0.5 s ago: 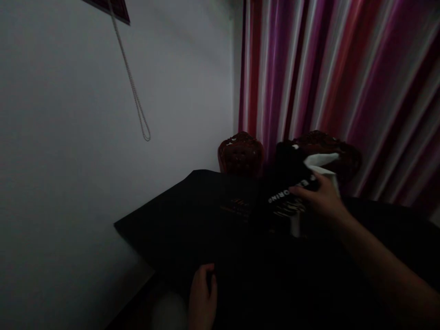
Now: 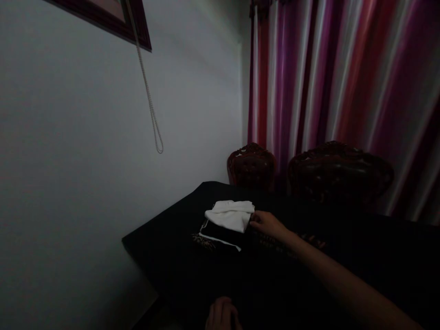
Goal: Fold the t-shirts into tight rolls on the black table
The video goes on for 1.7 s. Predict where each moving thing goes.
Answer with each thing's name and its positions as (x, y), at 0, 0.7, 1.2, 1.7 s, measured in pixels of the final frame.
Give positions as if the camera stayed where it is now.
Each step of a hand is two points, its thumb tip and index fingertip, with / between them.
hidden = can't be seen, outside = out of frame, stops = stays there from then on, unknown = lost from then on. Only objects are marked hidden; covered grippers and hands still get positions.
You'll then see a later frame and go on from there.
white t-shirt: (230, 214) (272, 227) outside outside
right hand: (251, 224)/(251, 221) (307, 235)/(308, 239) outside outside

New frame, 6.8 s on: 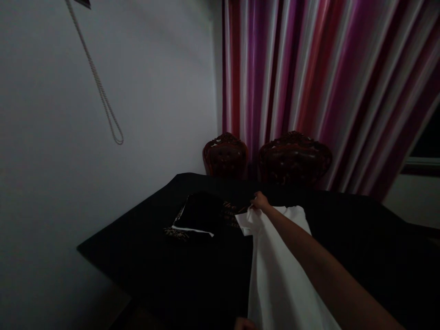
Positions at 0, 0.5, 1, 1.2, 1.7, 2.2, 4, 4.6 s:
white t-shirt: (282, 270) (289, 268) (293, 243) (298, 240) (305, 244) (358, 267) hidden (368, 276)
right hand: (249, 199)/(251, 198) (275, 217)/(273, 210) (292, 233)/(292, 221) (290, 234)/(293, 224) (289, 235)/(293, 223) (323, 245)/(322, 233) (389, 323)/(368, 326) (322, 281)/(324, 282)

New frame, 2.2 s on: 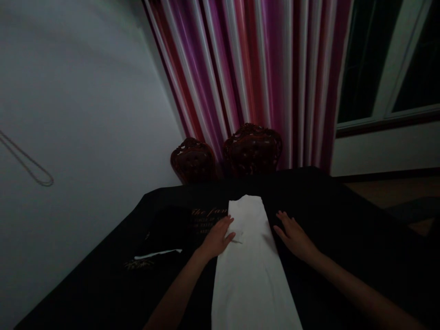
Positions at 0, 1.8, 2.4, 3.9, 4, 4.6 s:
white t-shirt: (251, 261) (254, 295) (251, 258) (388, 277) stops
black WE11DONE t-shirt: (165, 229) (165, 229) (165, 229) (165, 229) (165, 229) (246, 298)
left hand: (235, 235)/(235, 221) (205, 279)/(209, 272) (227, 270)/(224, 274) (207, 321)/(216, 305) outside outside/(247, 322)
right hand: (274, 228)/(274, 216) (298, 292)/(292, 297) (276, 262)/(278, 261) unknown

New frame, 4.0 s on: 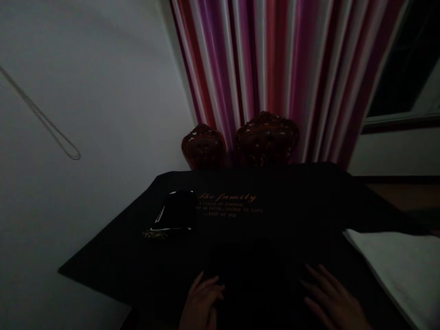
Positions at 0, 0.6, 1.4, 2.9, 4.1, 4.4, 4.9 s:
black WE11DONE t-shirt: (249, 280) (272, 314) outside (275, 286) (215, 267) (228, 255) (253, 255)
left hand: (213, 316)/(227, 306) (255, 307)/(251, 292) (179, 216)/(178, 204) outside (208, 229)/(203, 225) (210, 226)/(207, 226) (251, 233)/(252, 228)
right hand: (310, 306)/(301, 286) (277, 306)/(282, 282) (419, 216)/(404, 183) unknown

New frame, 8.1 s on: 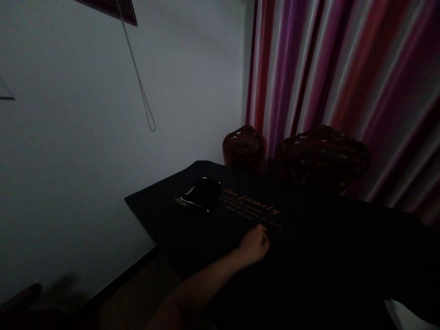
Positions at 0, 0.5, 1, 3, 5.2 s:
black t-shirt with round logo: (203, 192) (200, 190) (239, 253) (272, 260) (251, 256)
left hand: (268, 242)/(268, 233) (213, 194)/(212, 192) (205, 267)/(215, 265) (246, 169)/(242, 166) (201, 252)/(203, 256)

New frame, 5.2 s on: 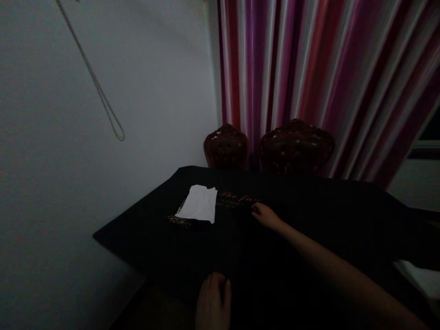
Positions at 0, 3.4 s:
left hand: (224, 279)/(225, 282) (310, 248)/(297, 227)

